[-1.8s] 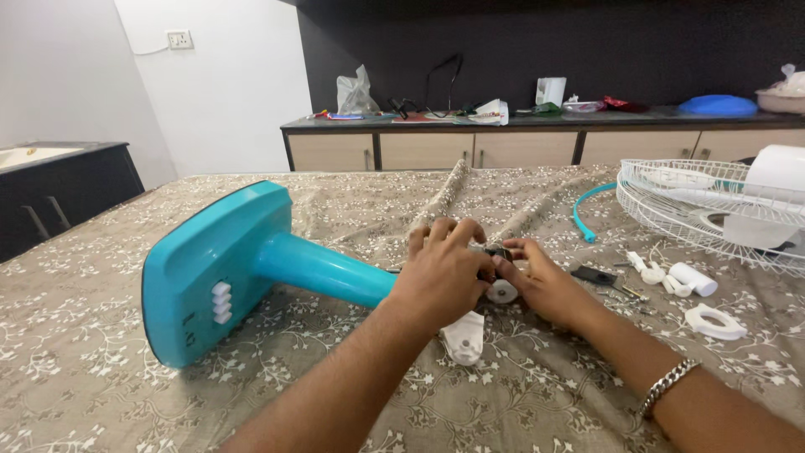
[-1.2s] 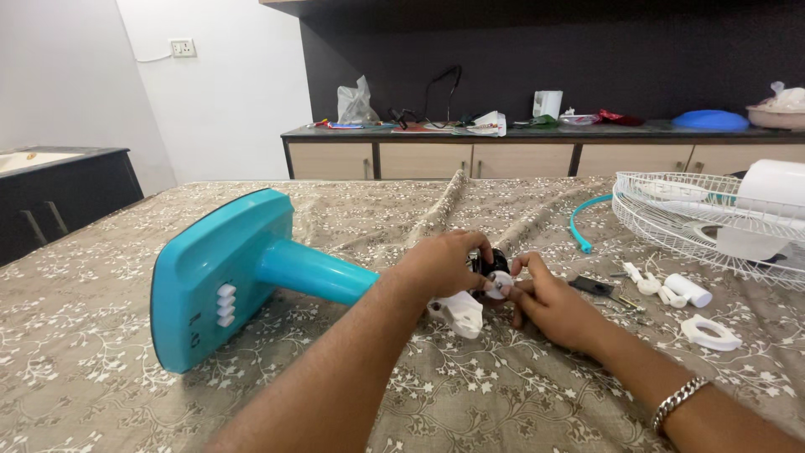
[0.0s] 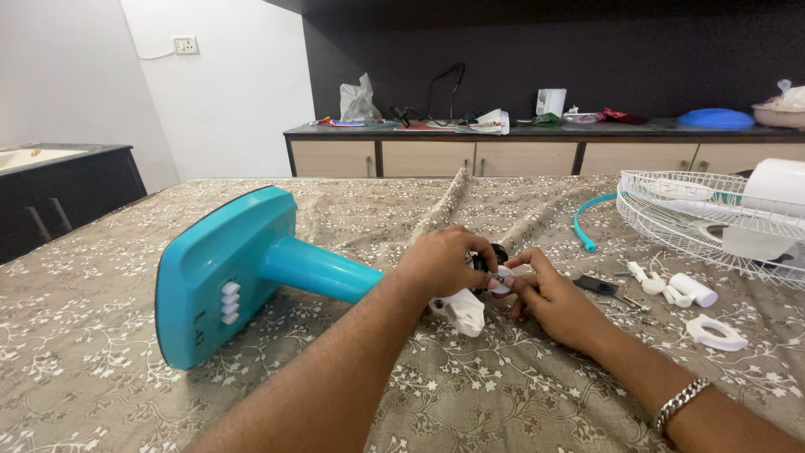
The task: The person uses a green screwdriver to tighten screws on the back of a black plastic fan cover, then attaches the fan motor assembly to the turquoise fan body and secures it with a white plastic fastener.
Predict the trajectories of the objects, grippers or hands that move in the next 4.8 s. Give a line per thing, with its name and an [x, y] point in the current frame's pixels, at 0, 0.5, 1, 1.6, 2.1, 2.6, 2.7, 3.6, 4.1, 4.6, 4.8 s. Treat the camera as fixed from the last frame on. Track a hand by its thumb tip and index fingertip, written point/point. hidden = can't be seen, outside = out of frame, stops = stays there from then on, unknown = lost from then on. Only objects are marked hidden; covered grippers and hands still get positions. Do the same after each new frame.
small metal screw: hidden hidden hidden hidden hidden [507, 277] [505, 278] hidden hidden [489, 298] [490, 297]
left hand: [491, 290]/[487, 272] [493, 295]/[494, 274] [494, 293]/[495, 239] [494, 292]/[496, 241] [491, 290]/[496, 242] [491, 290]/[496, 241] [490, 291]/[497, 242] [477, 303]/[499, 243] [475, 302]/[497, 242] [476, 314]/[503, 245] [475, 316]/[506, 247]
right hand: [510, 280]/[509, 270] [507, 283]/[507, 272] [586, 258]/[593, 258] [598, 302]/[603, 301] [577, 277]/[579, 280] [518, 279]/[510, 285] [518, 279]/[511, 282] [509, 301]/[495, 297] [490, 320]/[478, 305] [494, 301]/[497, 300] [491, 300]/[501, 299]

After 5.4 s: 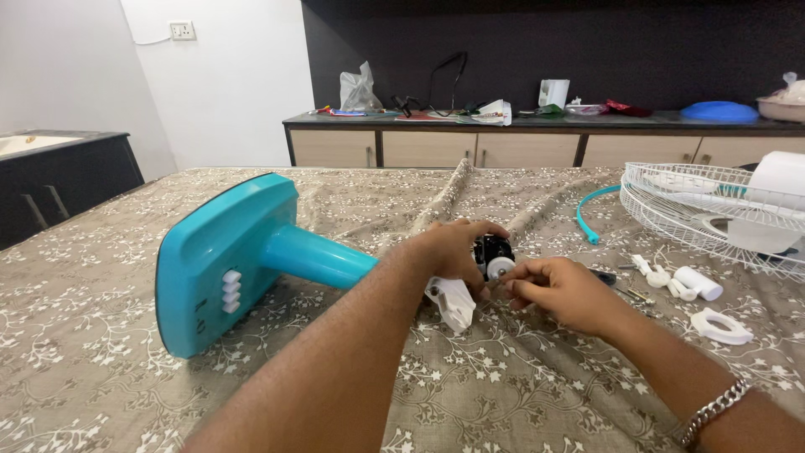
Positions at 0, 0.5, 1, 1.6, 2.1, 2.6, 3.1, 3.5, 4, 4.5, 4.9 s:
right hand: [514, 286]/[505, 289] [512, 286]/[507, 284] [507, 285]/[504, 285] [505, 279]/[506, 273] [503, 284]/[502, 270] [500, 283]/[507, 277] [496, 286]/[514, 290] [496, 287]/[504, 276] [491, 291]/[511, 273] [493, 287]/[508, 269] [496, 287]/[502, 273]

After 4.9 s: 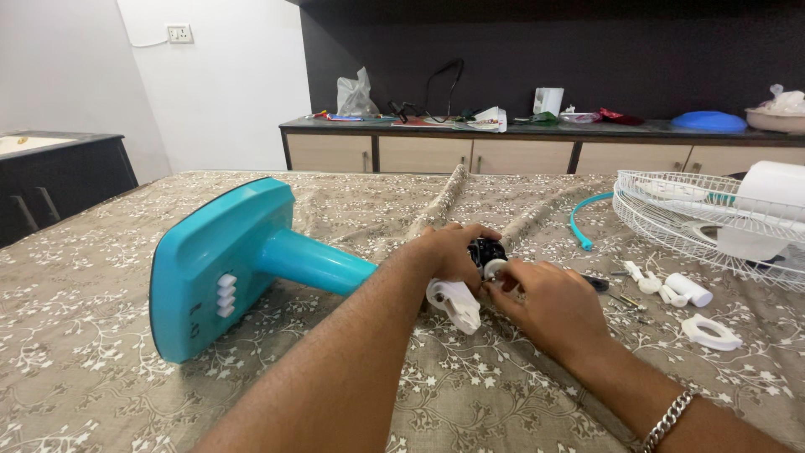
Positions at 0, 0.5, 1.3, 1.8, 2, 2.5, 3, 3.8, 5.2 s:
black and grey fan motor assembly: [481, 255] [482, 256] [479, 258] [477, 254] [485, 261] [485, 260] [469, 239] stops
green screwdriver: [597, 318] [597, 318] [597, 318] [597, 318] [597, 318] [575, 288] [559, 265] [514, 247] [498, 245]
small metal screw: hidden hidden [493, 282] [496, 275] [496, 279] [491, 278] [482, 254] hidden hidden
left hand: [475, 302]/[499, 238] [477, 303]/[499, 238] [470, 296]/[500, 239] [484, 269]/[476, 224] [489, 299]/[500, 240] [483, 303]/[506, 242] [470, 278]/[492, 220] [473, 277]/[484, 219] [475, 277]/[483, 219]
right hand: [491, 290]/[498, 277] [496, 281]/[516, 284] [497, 288]/[502, 266] [498, 283]/[507, 263] [498, 283]/[510, 266] [528, 268]/[545, 269] [555, 271]/[557, 268] [511, 257]/[522, 242] [496, 263]/[501, 230]

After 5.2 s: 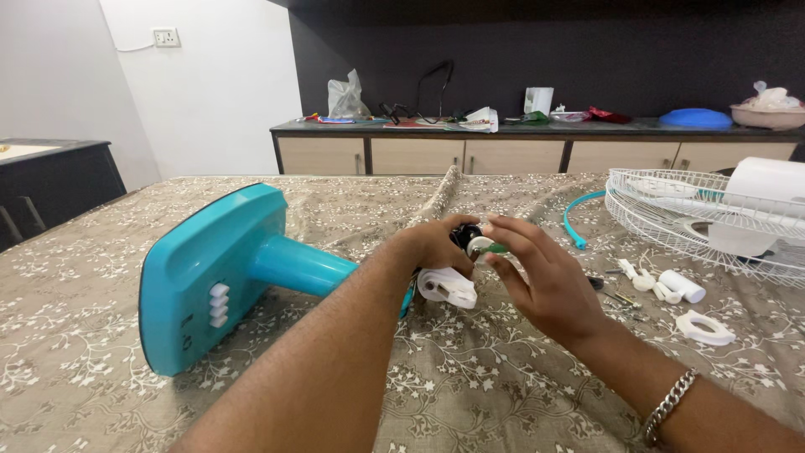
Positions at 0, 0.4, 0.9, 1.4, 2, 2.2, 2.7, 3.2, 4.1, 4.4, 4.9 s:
black and grey fan motor assembly: [462, 239] [463, 237] [461, 239] [459, 237] [463, 240] [463, 240] [462, 240] [463, 240] [461, 239] [475, 252] [468, 242]
left hand: [469, 280]/[476, 221] [470, 278]/[479, 220] [471, 278]/[475, 220] [470, 277]/[478, 220] [470, 279]/[479, 221] [469, 280]/[477, 222] [470, 279]/[480, 221] [471, 278]/[480, 222] [468, 278]/[480, 224] [473, 293]/[490, 239] [470, 283]/[486, 232]
right hand: [490, 266]/[495, 232] [479, 279]/[468, 247] [498, 260]/[477, 227] [482, 269]/[466, 244] [480, 288]/[468, 269] [494, 282]/[479, 251] [489, 285]/[473, 264] [487, 284]/[470, 266] [492, 280]/[476, 265] [502, 269]/[493, 236] [498, 286]/[482, 263]

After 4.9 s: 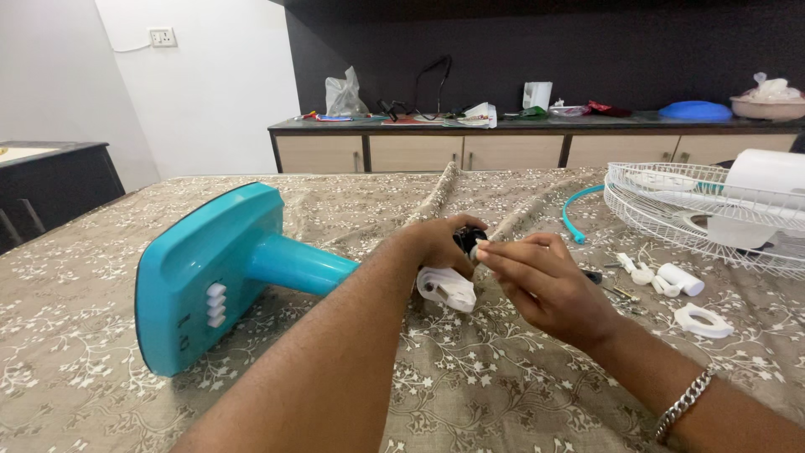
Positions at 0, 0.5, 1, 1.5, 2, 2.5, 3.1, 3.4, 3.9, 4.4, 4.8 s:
green screwdriver: hidden hidden hidden [500, 249] [489, 263] [501, 287] [485, 261] [485, 255] [487, 254] [485, 263] [487, 266]
left hand: [468, 281]/[484, 230] [467, 273]/[477, 222] [465, 273]/[475, 220] [465, 271]/[472, 220] [466, 271]/[474, 220] [467, 277]/[478, 225] [469, 278]/[471, 225] [470, 273]/[467, 217] [470, 274]/[465, 219] stops
right hand: [496, 285]/[479, 261] [494, 277]/[472, 254] [494, 273]/[473, 251] [488, 260]/[497, 243] [498, 276]/[501, 279] [495, 268]/[492, 283] [497, 278]/[509, 295] [493, 255]/[482, 271] [498, 260]/[502, 258] [488, 266]/[475, 279] [492, 262]/[479, 274]

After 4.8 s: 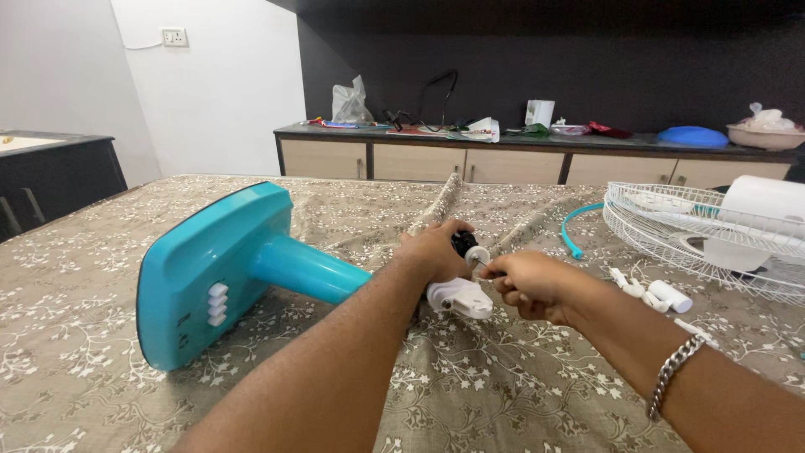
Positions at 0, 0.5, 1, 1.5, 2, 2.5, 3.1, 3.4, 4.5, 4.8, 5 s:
black and grey fan motor assembly: [462, 245] [468, 247] [469, 247] [471, 252] [470, 252] [468, 259] [464, 270] [463, 274] [456, 274] [452, 271] [455, 277]
turquoise fan base and stand: [250, 268] [250, 268] [250, 268] [250, 268] [250, 268] [250, 268] [250, 268] [250, 268] [254, 264] [240, 264] [227, 267]
green screwdriver: [488, 272] [493, 275] [503, 282] [512, 288] [522, 295] [600, 320] hidden hidden hidden [588, 334] [588, 334]
left hand: [471, 282]/[470, 230] [474, 282]/[477, 234] [477, 283]/[478, 235] [478, 284]/[481, 236] [478, 285]/[480, 238] [477, 298]/[487, 244] [481, 242]/[473, 242] [475, 233]/[473, 249] [333, 263]/[317, 275] [326, 252]/[325, 260] [312, 246]/[307, 257]
right hand: [493, 268]/[480, 279] [497, 272]/[489, 283] [493, 271]/[485, 289] [490, 280]/[495, 291] [496, 271]/[491, 272] [561, 296]/[563, 292] [502, 277]/[482, 291] [491, 278]/[483, 297] [472, 281]/[497, 275] [461, 262]/[468, 227] [460, 271]/[461, 255]

